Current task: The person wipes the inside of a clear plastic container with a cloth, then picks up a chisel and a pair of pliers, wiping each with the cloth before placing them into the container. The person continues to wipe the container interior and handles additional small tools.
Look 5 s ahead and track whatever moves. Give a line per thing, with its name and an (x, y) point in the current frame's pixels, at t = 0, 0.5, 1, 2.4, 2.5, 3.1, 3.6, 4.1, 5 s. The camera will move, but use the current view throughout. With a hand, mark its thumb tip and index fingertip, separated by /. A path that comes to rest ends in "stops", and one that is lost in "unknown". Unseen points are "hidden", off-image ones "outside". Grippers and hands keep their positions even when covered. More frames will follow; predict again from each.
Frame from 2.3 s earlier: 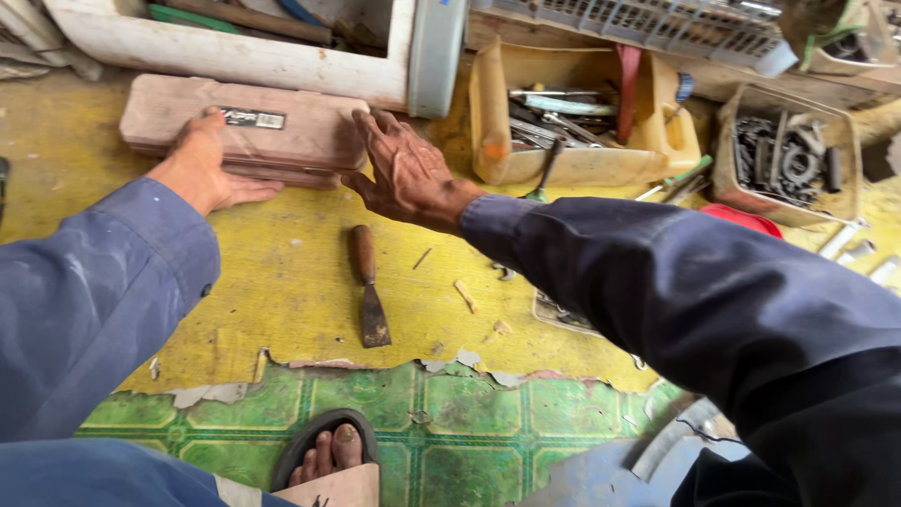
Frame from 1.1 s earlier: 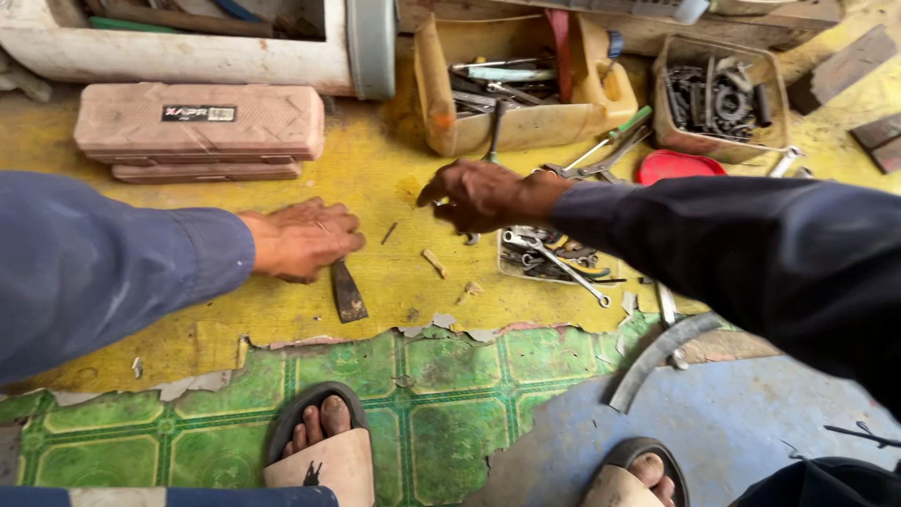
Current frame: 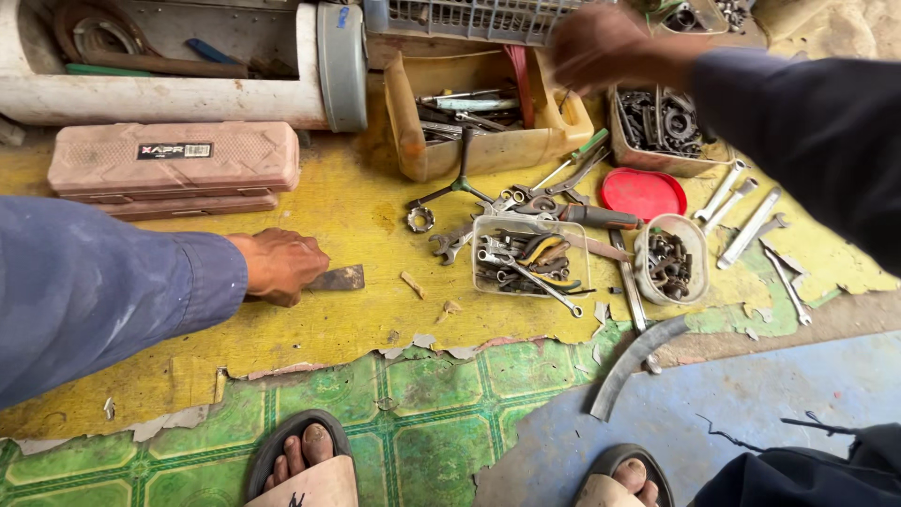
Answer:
wooden-handled chisel scraper: (310, 280) (329, 265) (341, 271) (349, 274) (348, 274) (357, 273) (362, 274) (355, 273) (364, 271)
left hand: (284, 294)/(295, 276) (308, 281)/(312, 262) (321, 287)/(324, 266) (331, 296)/(340, 271) (329, 293)/(339, 269) (337, 285)/(346, 269) (339, 287)/(346, 267) (333, 288)/(338, 269) (345, 280)/(351, 262)
right hand: (577, 76)/(588, 81) (671, 157)/(668, 159) (699, 214)/(699, 217) (632, 187)/(625, 188) (614, 193)/(605, 190) (510, 219)/(510, 225) (514, 226)/(502, 234) (506, 237)/(514, 230) (683, 241)/(686, 245)

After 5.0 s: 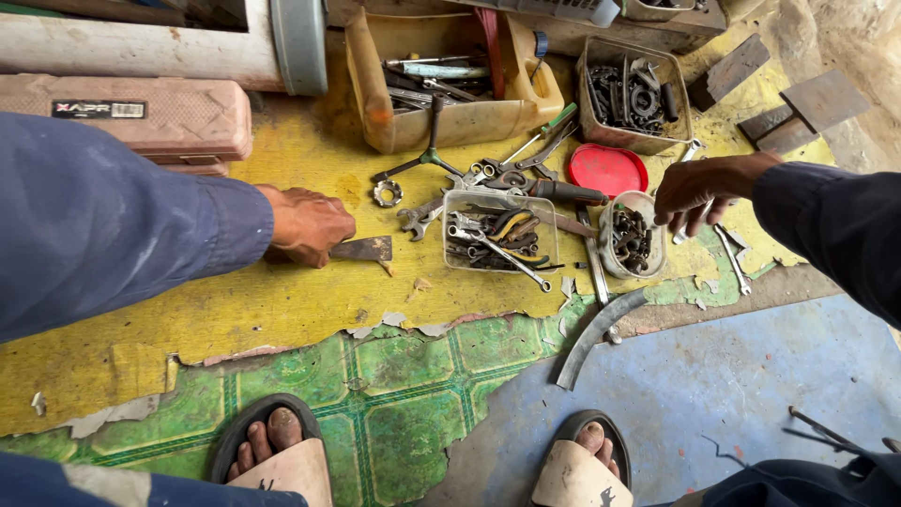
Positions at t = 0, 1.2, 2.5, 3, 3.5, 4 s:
clear rectangular plastic container: (500, 232) (500, 232) (513, 234) (500, 225) (490, 250) (491, 251)
bunch of wrenches and pliers: (498, 238) (498, 238) (514, 240) (502, 232) (488, 258) (481, 257)
left hand: (318, 259)/(324, 239) (442, 240)/(437, 209) (514, 195)/(504, 192) (450, 210)/(431, 179) (448, 230)/(431, 220) (451, 229)/(435, 220)
right hand: (660, 218)/(662, 222) (666, 293)/(669, 288) (653, 220)/(681, 230) (558, 186)/(558, 183) (531, 222)/(537, 225) (503, 278)/(508, 244)

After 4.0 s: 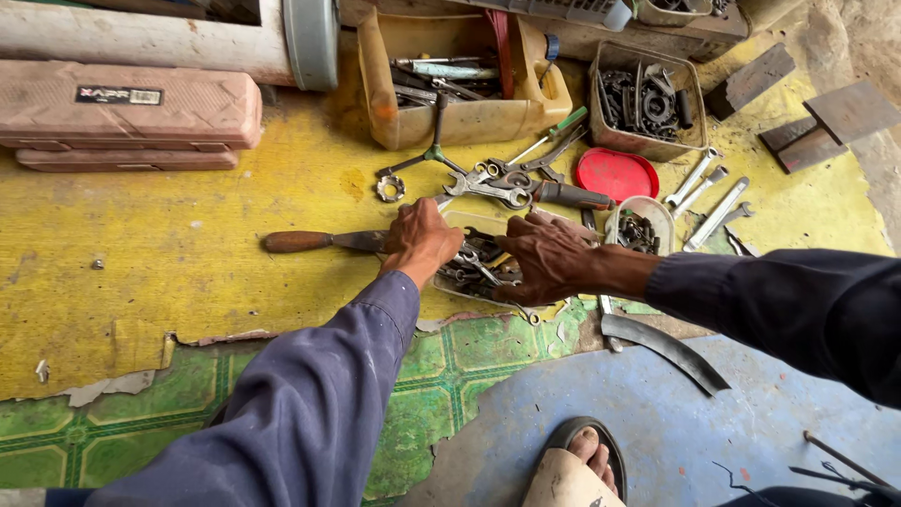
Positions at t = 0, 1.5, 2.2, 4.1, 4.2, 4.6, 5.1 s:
clear rectangular plastic container: (493, 262) (497, 231) (507, 220) (429, 139) (446, 118) (504, 70) (517, 64)
dirty olive-green cloth: hidden hidden hidden hidden (605, 47) (485, 75) (482, 78)
bunch of wrenches and pliers: (481, 268) (519, 249) (499, 245) stops
left hand: (453, 237)/(438, 227) (447, 185)/(455, 199) (454, 165)/(461, 210) (398, 62)/(392, 67) (406, 49)/(395, 64) (458, 26)/(456, 31) (458, 21)/(458, 36)
right hand: (502, 291)/(510, 255) (527, 203)/(517, 233) (538, 172)/(531, 226) unknown

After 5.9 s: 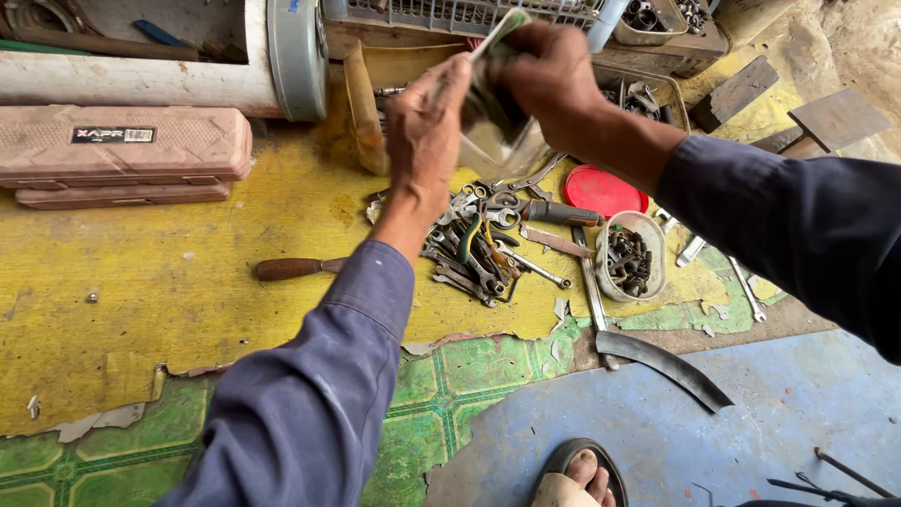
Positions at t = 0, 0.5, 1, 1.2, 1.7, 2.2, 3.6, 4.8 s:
clear rectangular plastic container: (496, 101) (464, 97) (491, 84) (477, 113) (477, 110) (485, 78) (451, 167) (465, 180)
dirty olive-green cloth: (493, 82) (448, 148) (439, 97) (481, 158) (476, 158) (453, 116) (432, 201) (482, 184)
left hand: (465, 62)/(473, 65) (347, 29)/(349, 38) (373, 48)/(425, 105) (364, 53)/(417, 95) (356, 44)/(421, 83) (358, 39)/(417, 112) (349, 114)/(394, 154) (413, 99)/(440, 97)
right hand: (500, 73)/(484, 60) (438, 131)/(401, 102) (440, 110)/(419, 111) (460, 121)/(432, 118) (447, 105)/(430, 95) (443, 115)/(410, 101) (452, 213)/(435, 207) (474, 171)/(482, 175)

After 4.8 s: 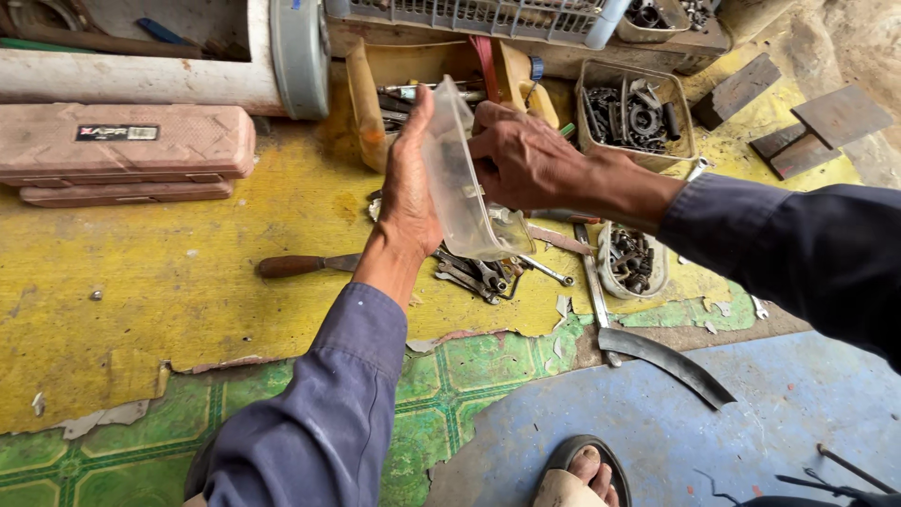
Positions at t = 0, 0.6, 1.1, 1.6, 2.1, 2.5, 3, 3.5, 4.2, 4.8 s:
clear rectangular plastic container: (469, 176) (469, 157) (456, 160) (461, 136) (465, 137) (458, 143) (463, 153) (464, 159) (439, 157) (441, 138)
dirty olive-green cloth: (486, 180) (502, 159) (475, 179) (478, 149) (482, 168) (484, 173) (461, 186) (456, 186) (465, 239) (461, 210)
left hand: (417, 94)/(444, 92) (431, 64)/(448, 77) (410, 69)/(463, 84) (403, 39)/(462, 45) (405, 47)/(462, 53) (388, 55)/(456, 52) (378, 68)/(459, 67) (376, 77)/(457, 75) (356, 70)/(414, 59) (363, 58)/(409, 43)
right hand: (478, 167)/(486, 171) (505, 141)/(494, 137) (472, 154)/(474, 165) (455, 105)/(439, 100) (480, 123)/(478, 111) (469, 126)/(457, 126) (443, 148)/(417, 131) (444, 143)/(405, 107) (429, 220)/(404, 229) (441, 167)/(423, 174)

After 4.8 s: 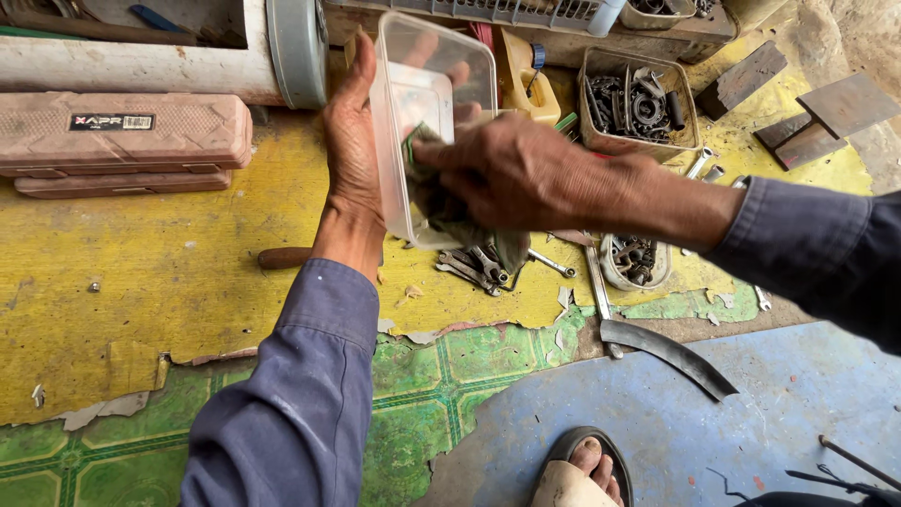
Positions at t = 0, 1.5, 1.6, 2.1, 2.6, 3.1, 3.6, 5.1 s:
clear rectangular plastic container: (436, 130) (442, 129) (436, 128) (422, 116) (413, 105) (408, 133) (430, 103) (428, 77)
dirty olive-green cloth: (458, 204) (469, 138) (469, 146) (494, 248) (492, 245) (499, 205) (493, 179) (512, 114)
left hand: (354, 44)/(403, 30) (397, 30)/(446, 42) (386, 33)/(428, 29) (364, 22)/(416, 22) (356, 18)/(407, 6) (372, 37)/(377, 95) (402, 42)/(436, 60) (375, 14)/(427, 5)
right hand: (437, 160)/(419, 167) (472, 124)/(446, 122) (469, 148)/(440, 150) (451, 224)/(418, 212) (465, 225)/(422, 214) (484, 168)/(456, 170) (448, 159)/(461, 152) (518, 105)/(487, 73)

